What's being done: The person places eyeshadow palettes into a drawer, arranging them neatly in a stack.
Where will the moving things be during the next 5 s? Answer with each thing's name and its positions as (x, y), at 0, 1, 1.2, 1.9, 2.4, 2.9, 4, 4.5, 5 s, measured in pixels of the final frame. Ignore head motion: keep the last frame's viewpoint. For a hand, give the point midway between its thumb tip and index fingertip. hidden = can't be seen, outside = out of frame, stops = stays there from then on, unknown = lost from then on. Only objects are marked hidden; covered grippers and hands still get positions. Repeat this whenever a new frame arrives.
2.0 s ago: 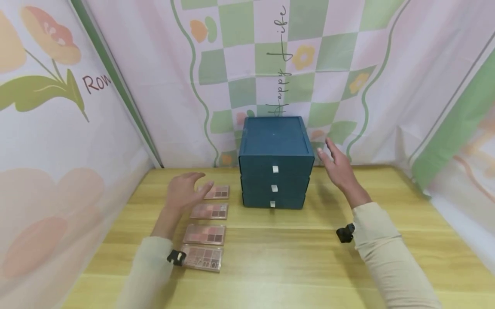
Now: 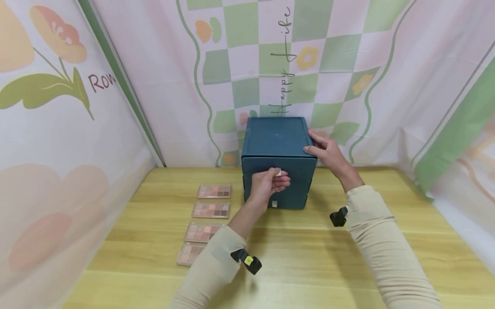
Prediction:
teal plastic drawer with white pull tab: (279, 167) (280, 172) (281, 173) (282, 178) (283, 181) (284, 184) (285, 192) stops
left hand: (294, 172) (296, 181) (297, 183) (298, 189) (299, 195) (301, 204) (303, 222) (299, 222) (288, 231)

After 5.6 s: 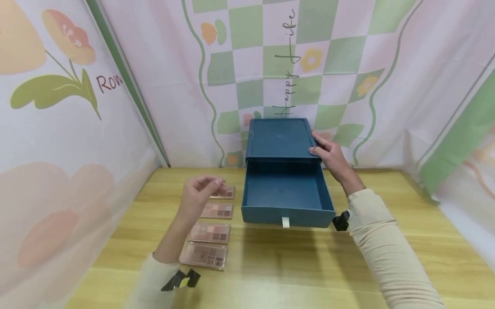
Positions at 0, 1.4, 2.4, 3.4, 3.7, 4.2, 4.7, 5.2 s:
pink eyeshadow palette: (219, 192) (219, 192) (220, 191) (221, 188) (221, 186) (222, 181) (220, 178) (222, 170)
left hand: (234, 184) (215, 186) (219, 193) (218, 192) (218, 190) (217, 185) (215, 183) (215, 176)

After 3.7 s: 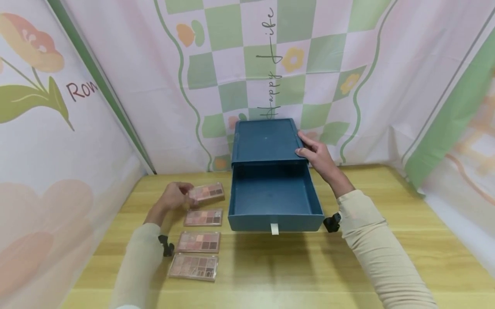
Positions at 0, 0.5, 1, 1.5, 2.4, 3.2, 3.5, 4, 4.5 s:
pink eyeshadow palette: (207, 192) (206, 187) (204, 185) (204, 177) (214, 169) (244, 174) (257, 177) (270, 184) (278, 189)
left hand: (206, 195) (205, 191) (202, 189) (200, 182) (207, 176) (236, 178) (249, 180) (264, 184) (274, 189)

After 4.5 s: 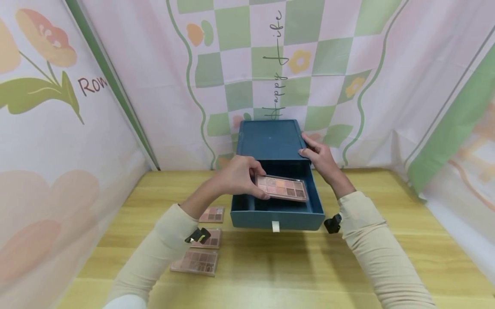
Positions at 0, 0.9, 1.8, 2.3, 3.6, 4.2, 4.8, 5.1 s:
left hand: (277, 187) (283, 192) (278, 184) (253, 177) (208, 198) (204, 207) (206, 214) (206, 215)

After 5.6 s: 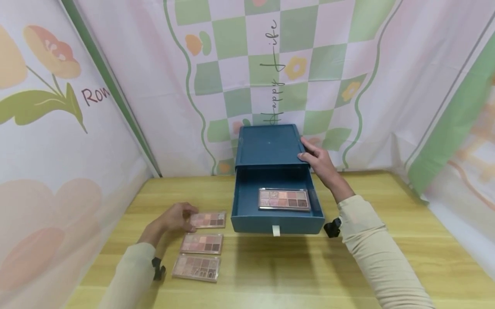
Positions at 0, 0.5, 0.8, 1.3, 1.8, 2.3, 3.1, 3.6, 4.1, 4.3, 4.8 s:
pink eyeshadow palette: (207, 220) (207, 219) (207, 216) (204, 210) (200, 205) (198, 198) (200, 191) (206, 186) (220, 183) (228, 183) (245, 182)
left hand: (207, 221) (207, 222) (206, 220) (202, 213) (198, 208) (194, 201) (196, 195) (202, 191) (214, 187) (222, 187) (240, 185)

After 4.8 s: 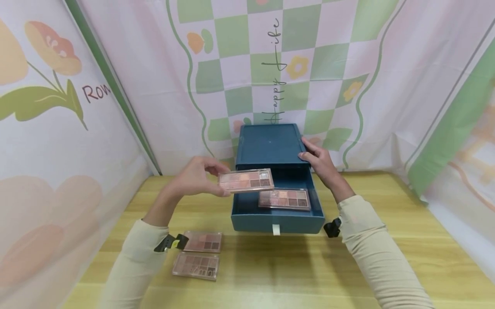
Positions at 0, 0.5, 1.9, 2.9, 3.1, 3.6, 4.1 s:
pink eyeshadow palette: (246, 181) (268, 186) (286, 194) stops
left hand: (241, 184) (263, 186) (282, 194) (251, 179) (243, 185) (221, 200) (205, 216)

